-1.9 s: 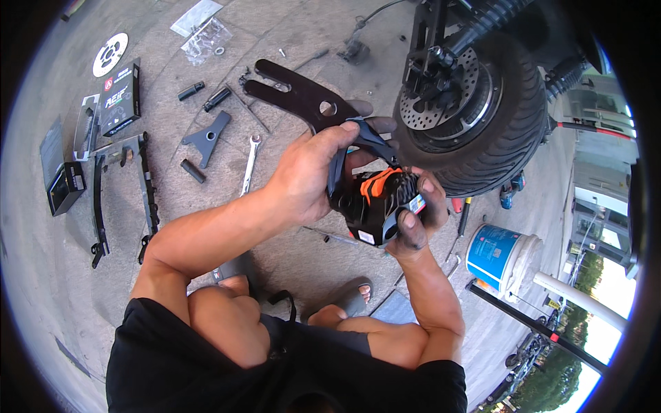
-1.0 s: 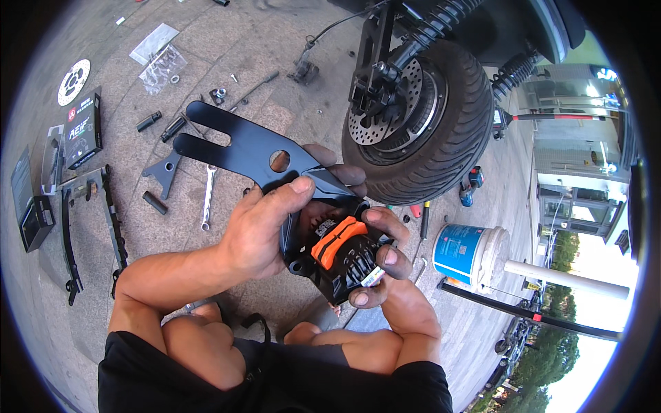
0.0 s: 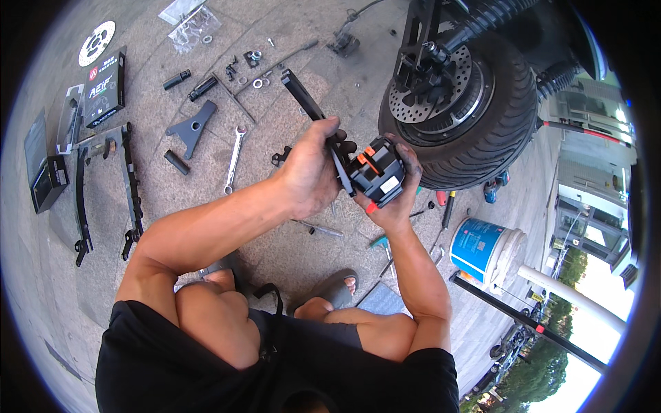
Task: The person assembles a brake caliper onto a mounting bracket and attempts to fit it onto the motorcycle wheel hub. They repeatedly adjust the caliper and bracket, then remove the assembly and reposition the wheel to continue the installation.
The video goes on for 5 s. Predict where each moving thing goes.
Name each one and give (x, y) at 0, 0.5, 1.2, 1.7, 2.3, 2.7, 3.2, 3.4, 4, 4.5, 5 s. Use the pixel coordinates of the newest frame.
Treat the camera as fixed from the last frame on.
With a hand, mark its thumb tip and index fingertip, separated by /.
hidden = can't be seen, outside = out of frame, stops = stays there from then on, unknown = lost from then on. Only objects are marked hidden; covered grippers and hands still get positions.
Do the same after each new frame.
black forked mounting bracket: (318, 119) (318, 118) (315, 109) (312, 96) (319, 95) (323, 98) (326, 102) (322, 103) (357, 66) (389, 93) (398, 111)
black and orange brake caliper: (376, 173) (383, 157) (382, 157) (372, 160) (379, 154) (379, 157) (374, 161) (380, 157) (411, 130) (405, 154) (400, 169)
left hand: (330, 112)/(351, 138) (343, 107)/(343, 134) (341, 108)/(337, 116) (343, 107)/(329, 107) (336, 107)/(345, 104) (340, 113)/(350, 111) (339, 104)/(355, 117) (336, 92)/(351, 116) (383, 66)/(388, 89) (397, 87)/(404, 116) (407, 104)/(401, 132)
right hand: (345, 190)/(401, 146) (356, 170)/(397, 138) (371, 160)/(388, 139) (367, 161)/(373, 139) (402, 144)/(372, 136) (400, 144)/(375, 136) (378, 154)/(377, 136) (374, 158)/(385, 137) (387, 129)/(418, 115) (380, 151)/(425, 153) (373, 171)/(418, 175)

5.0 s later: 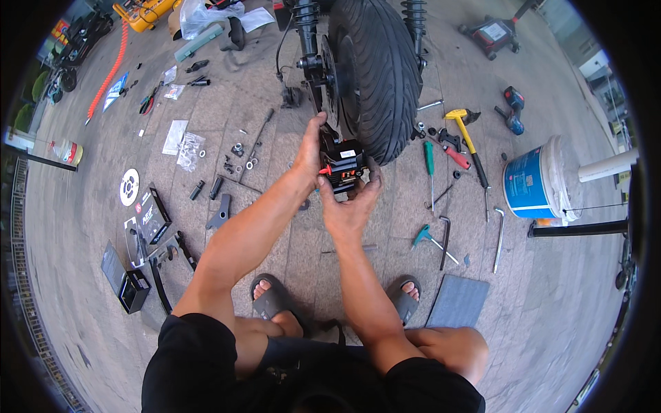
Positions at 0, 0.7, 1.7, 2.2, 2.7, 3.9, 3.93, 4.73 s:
black and orange brake caliper: (344, 165) (330, 157) (333, 155) (339, 165) (340, 166) (339, 169) (341, 169) (345, 161)
left hand: (322, 115)/(341, 136) (316, 112)/(339, 134) (313, 109)/(336, 129) (316, 115)/(334, 137) (318, 114)/(335, 135) (310, 120)/(328, 139) (310, 121)/(328, 140) (317, 113)/(333, 136)
right hand: (320, 180)/(368, 159) (310, 182)/(351, 156) (315, 181)/(350, 168) (319, 192)/(355, 180) (316, 187)/(364, 172) stops

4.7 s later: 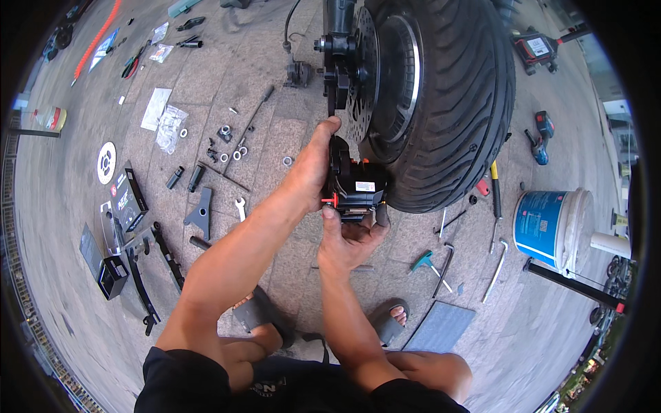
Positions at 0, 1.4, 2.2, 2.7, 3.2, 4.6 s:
black forked mounting bracket: (334, 134) (332, 134) (329, 133) (333, 133) (291, 136) (324, 124)
black and orange brake caliper: (359, 188) (355, 198) (350, 191) (356, 189) (364, 175) (361, 162)
left hand: (333, 118)/(349, 151) (331, 116)/(341, 148) (326, 113)/(342, 143) (332, 111)/(343, 141) (290, 115)/(303, 142) (343, 127)/(345, 132)
right hand: (323, 210)/(379, 202) (323, 223)/(376, 208) (319, 216)/(370, 199) (326, 212)/(378, 200) (335, 196)/(379, 189) (328, 178)/(379, 180)

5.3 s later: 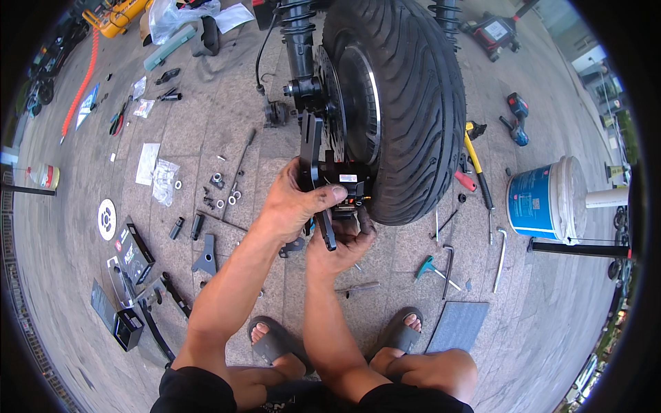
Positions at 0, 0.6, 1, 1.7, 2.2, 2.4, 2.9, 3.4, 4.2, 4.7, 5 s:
black forked mounting bracket: (311, 165) (300, 162) (306, 170) (305, 183) (311, 178) (311, 177) (313, 178) (313, 177) (304, 176) stops
left hand: (342, 190)/(330, 167) (333, 176)/(327, 162) (339, 200)/(323, 168) (335, 208)/(322, 172) (333, 211)/(325, 170) (331, 209)/(326, 170) (336, 212)/(328, 174) (337, 206)/(324, 172) (337, 170)/(326, 164) stops
right hand: (323, 210)/(359, 210) (313, 220)/(356, 204) (351, 248)/(395, 236) (366, 221)/(436, 196) (370, 222)/(440, 201) (372, 223)/(443, 201) (373, 223)/(443, 200) (373, 221)/(442, 199) (371, 216)/(434, 196) (366, 216)/(432, 196) (368, 215)/(437, 192)

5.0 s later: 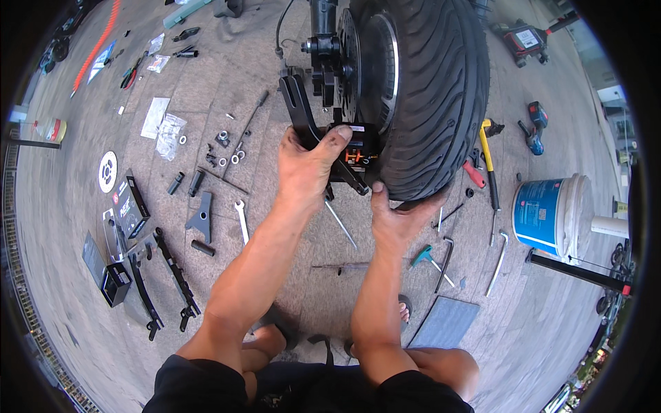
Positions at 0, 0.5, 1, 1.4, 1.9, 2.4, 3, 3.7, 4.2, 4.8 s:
black forked mounting bracket: (311, 134) (311, 122) (315, 120) (296, 118) (299, 114) (303, 110) (313, 107) (318, 95) (325, 84) (326, 83)
black and orange brake caliper: (354, 150) (357, 131) (358, 138) (360, 135) (369, 119) (372, 126) (370, 135) (374, 137) (377, 135) (380, 138)
left hand: (346, 130)/(339, 125) (346, 112)/(334, 106) (346, 118)/(342, 115) (307, 103)/(311, 116) (302, 94)/(309, 112) (305, 88)/(314, 105) (320, 91)/(329, 97) (325, 82)/(337, 93) (322, 68)/(337, 80) (324, 69)/(340, 74)
right hand: (373, 187)/(448, 176) (381, 183)/(453, 175) (364, 158)/(348, 143) (376, 153)/(358, 134) (383, 131)/(368, 116) (387, 139)/(369, 123) (383, 147)/(366, 131) (384, 149)/(369, 132) (387, 150)/(373, 131) (390, 152)/(375, 138)

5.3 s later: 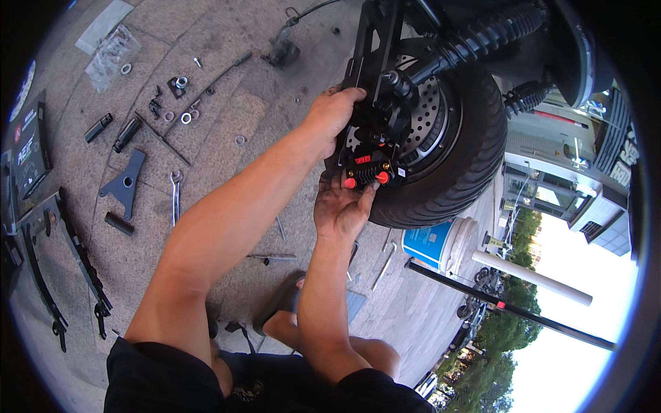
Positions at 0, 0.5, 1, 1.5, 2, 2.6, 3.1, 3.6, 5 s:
black forked mounting bracket: (352, 98) (352, 98) (348, 98) (332, 100) (330, 96) (333, 96) (341, 102) (349, 107) (347, 104)
black and orange brake caliper: (371, 167) (373, 168) (361, 170) (341, 166) (335, 166) (339, 166) (341, 168) (351, 172) (362, 168)
left hand: (365, 91)/(367, 93) (364, 90)/(363, 89) (360, 87)/(361, 86) (341, 79)/(345, 85) (340, 78)/(342, 84) (342, 80)/(345, 86) (351, 85)/(351, 89) (365, 94)/(358, 90) (348, 94)/(348, 79)
right hand: (379, 183)/(364, 162) (379, 185)/(365, 162) (370, 186)/(356, 164) (350, 184)/(344, 164) (345, 186)/(336, 164) (343, 186)/(341, 164) (348, 187)/(342, 165) (361, 189)/(352, 164) (369, 190)/(361, 162)

